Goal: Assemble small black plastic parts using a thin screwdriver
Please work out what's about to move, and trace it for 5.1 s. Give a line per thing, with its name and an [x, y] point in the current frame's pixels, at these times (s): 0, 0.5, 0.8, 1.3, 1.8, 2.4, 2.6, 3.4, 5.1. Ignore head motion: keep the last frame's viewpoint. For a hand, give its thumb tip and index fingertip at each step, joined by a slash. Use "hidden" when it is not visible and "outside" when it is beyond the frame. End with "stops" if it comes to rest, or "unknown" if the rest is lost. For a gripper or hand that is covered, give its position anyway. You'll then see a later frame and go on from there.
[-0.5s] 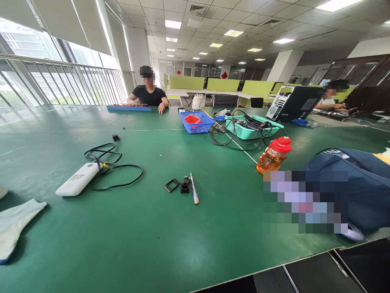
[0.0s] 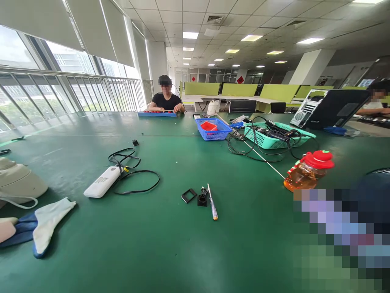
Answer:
thin clear-handled screwdriver: [212, 203] [212, 203] [212, 203] [213, 198] [220, 190] stops
black rectangular plastic frame: [189, 195] [189, 195] hidden hidden hidden hidden hidden [99, 202] [83, 236]
black plastic housing block: [202, 200] [202, 200] [202, 200] [200, 199] [202, 200] [205, 203] [204, 205] [105, 227] [105, 227]

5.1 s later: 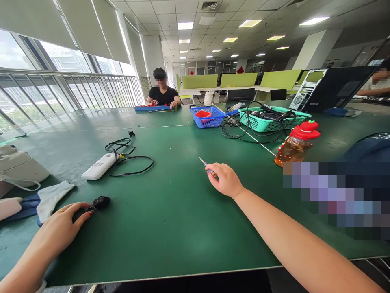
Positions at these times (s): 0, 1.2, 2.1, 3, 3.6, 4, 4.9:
thin clear-handled screwdriver: [208, 168] [208, 167] [209, 167] [206, 177] [194, 198] [199, 191] [197, 184]
black plastic housing block: [101, 203] [101, 200] [99, 201] [120, 200] [188, 171] stops
left hand: [90, 207]/[90, 206] [108, 200]/[112, 191] [105, 199]/[108, 188] [119, 203]/[122, 193] [189, 174]/[193, 168] [191, 178]/[194, 168] [189, 175]/[193, 164]
right hand: [210, 172]/[205, 171] [211, 171]/[206, 170] [211, 172]/[206, 170] [206, 178]/[204, 181] [188, 214]/[196, 204] [190, 195]/[199, 198] [192, 184]/[196, 191]

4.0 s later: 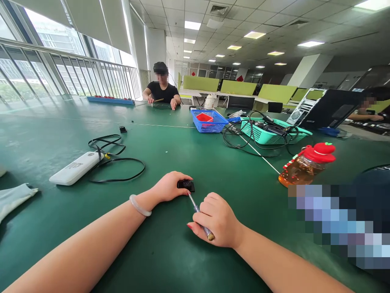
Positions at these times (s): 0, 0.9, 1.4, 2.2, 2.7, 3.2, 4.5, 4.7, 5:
thin clear-handled screwdriver: [200, 216] [199, 205] [196, 205] [213, 186] [209, 193] [202, 200] [215, 186] [216, 182] [214, 182]
left hand: [190, 193]/[193, 180] [187, 188]/[192, 175] [185, 187]/[191, 176] [188, 191]/[194, 178] [188, 192]/[193, 178] [189, 194]/[193, 180] [182, 177]/[190, 170] [177, 176]/[183, 174] [178, 180]/[180, 180]
right hand: [190, 222]/[199, 224] [192, 205]/[196, 213] [188, 205]/[194, 210] [212, 178]/[210, 188] [204, 188]/[204, 199] [196, 197]/[196, 206] [212, 184]/[209, 190] [213, 179]/[210, 185] [210, 181]/[209, 186]

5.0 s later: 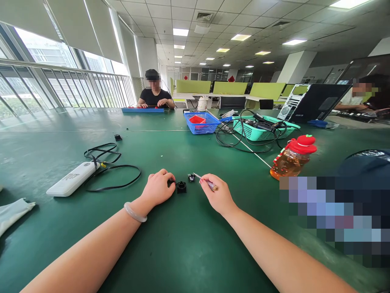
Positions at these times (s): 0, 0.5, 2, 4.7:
thin clear-handled screwdriver: [206, 181] [205, 183] [208, 188] [364, 164]
black plastic housing block: [181, 187] [182, 189] [183, 195] [75, 234]
left hand: [173, 183]/[175, 182] [187, 194]/[190, 179] [191, 201]/[194, 193] [84, 234]/[93, 221]
right hand: [202, 180]/[201, 186] [201, 181]/[199, 187] [202, 182]/[204, 195] outside

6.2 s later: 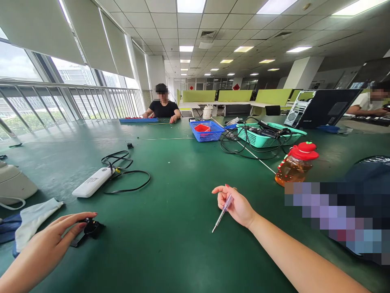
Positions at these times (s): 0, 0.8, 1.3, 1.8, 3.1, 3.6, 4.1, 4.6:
thin clear-handled screwdriver: [223, 212] [223, 213] [222, 213] [222, 214] [223, 214] [223, 214] [221, 214] [214, 204]
black plastic housing block: [94, 230] [88, 236] [93, 233] [98, 230] [95, 230] [95, 230] [143, 215] [186, 201]
left hand: [83, 223]/[90, 216] [89, 240]/[92, 220] unknown
right hand: [223, 184]/[214, 194] [222, 186]/[212, 195] [222, 186]/[213, 196] [222, 186]/[213, 196] [222, 186]/[212, 196] [222, 186]/[212, 196] [221, 186]/[212, 196] [216, 180]/[207, 198]

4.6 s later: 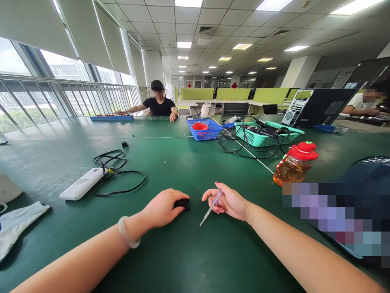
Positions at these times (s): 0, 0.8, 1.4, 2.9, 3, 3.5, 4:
thin clear-handled screwdriver: [211, 207] [216, 208] [206, 228] [200, 227] [200, 228] [201, 225] [205, 227]
black plastic housing block: [182, 204] [187, 199] stops
left hand: [182, 208]/[190, 200] [190, 204]/[194, 192] [190, 204]/[194, 192] [189, 204]/[194, 193] [189, 204]/[194, 193] [190, 204]/[193, 191] [190, 204]/[193, 194]
right hand: [213, 182]/[204, 201] [213, 212]/[211, 215] [197, 240]/[201, 234] [194, 227]/[198, 232] [195, 226]/[198, 231] [197, 221]/[198, 227] [198, 222]/[200, 228]

